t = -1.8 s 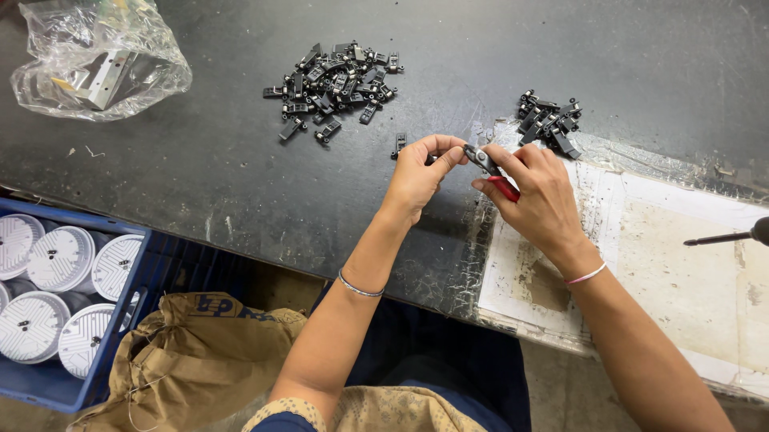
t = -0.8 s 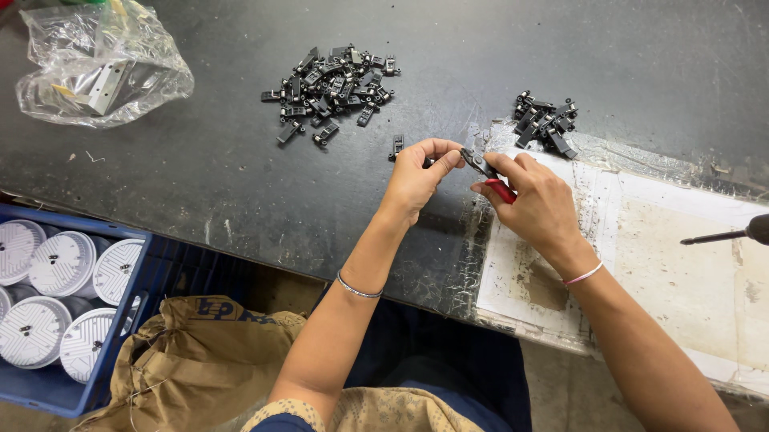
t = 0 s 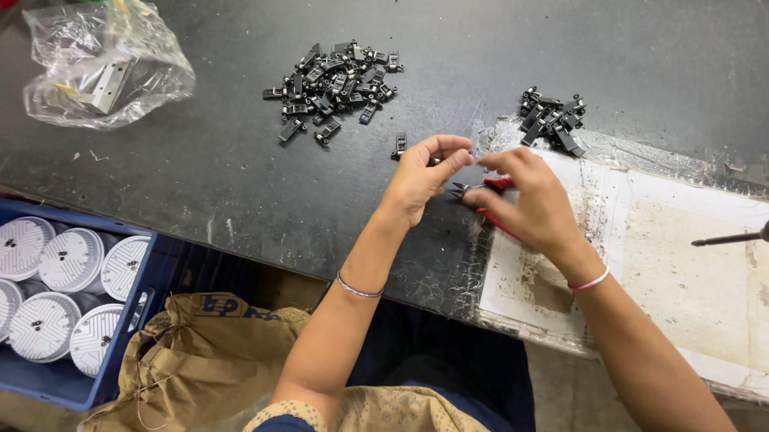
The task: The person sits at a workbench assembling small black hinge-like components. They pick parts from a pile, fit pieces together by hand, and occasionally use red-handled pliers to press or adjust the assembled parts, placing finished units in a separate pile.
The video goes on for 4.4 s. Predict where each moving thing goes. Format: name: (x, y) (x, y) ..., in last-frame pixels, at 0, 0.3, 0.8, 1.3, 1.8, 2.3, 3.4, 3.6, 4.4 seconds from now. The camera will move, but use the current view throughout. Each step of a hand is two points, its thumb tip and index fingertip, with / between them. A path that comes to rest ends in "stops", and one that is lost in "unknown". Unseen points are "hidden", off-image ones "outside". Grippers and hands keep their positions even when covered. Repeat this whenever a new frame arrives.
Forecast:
black hinge component: (434, 162) (448, 173) (458, 169) (468, 165) (478, 170) (482, 174) stops
left hand: (466, 153)/(468, 147) (481, 170)/(483, 163) (460, 151)/(466, 132) (468, 160)/(475, 137) (472, 158)/(481, 154) (475, 162)/(484, 155) (478, 167)/(481, 160) stops
right hand: (470, 197)/(481, 166) (492, 176)/(490, 162) (513, 158)/(511, 152) (504, 164)/(504, 160) (508, 163)/(502, 151) (506, 162)/(500, 152) (498, 167)/(501, 161) stops

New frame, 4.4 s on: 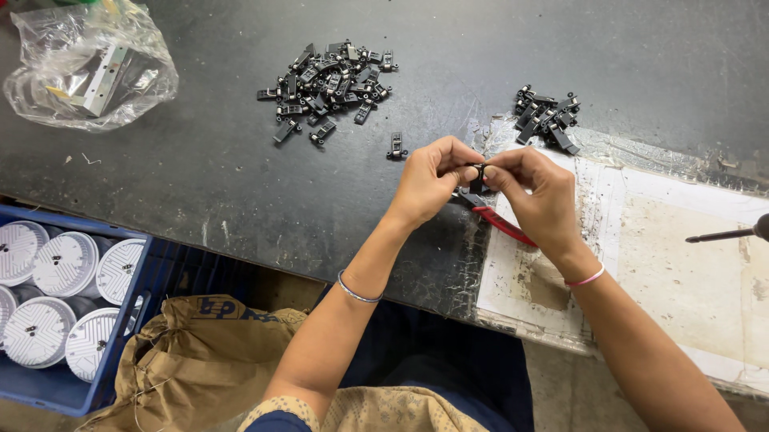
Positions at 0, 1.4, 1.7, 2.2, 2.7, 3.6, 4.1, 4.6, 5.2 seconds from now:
black hinge component: (477, 179) (560, 116) hidden hidden hidden hidden hidden hidden hidden
black hinge component: (395, 145) (395, 145) (395, 145) (393, 151) (427, 157) (428, 154) (443, 158) (471, 173) (473, 172)
left hand: (474, 171)/(478, 162) (410, 128)/(407, 117) (372, 129)/(372, 116) (397, 159)/(399, 142) (399, 142)/(400, 139) (413, 156)/(421, 145) (440, 142)/(456, 136) (471, 168)/(471, 158) (470, 165)/(474, 156)
right hand: (493, 171)/(493, 166) (574, 116)/(568, 118) (577, 119)/(569, 116) (545, 137)/(534, 133) (529, 145)/(518, 142) (511, 156)/(502, 153) (505, 160)/(496, 158) (488, 169)/(488, 161) (490, 169)/(493, 166)

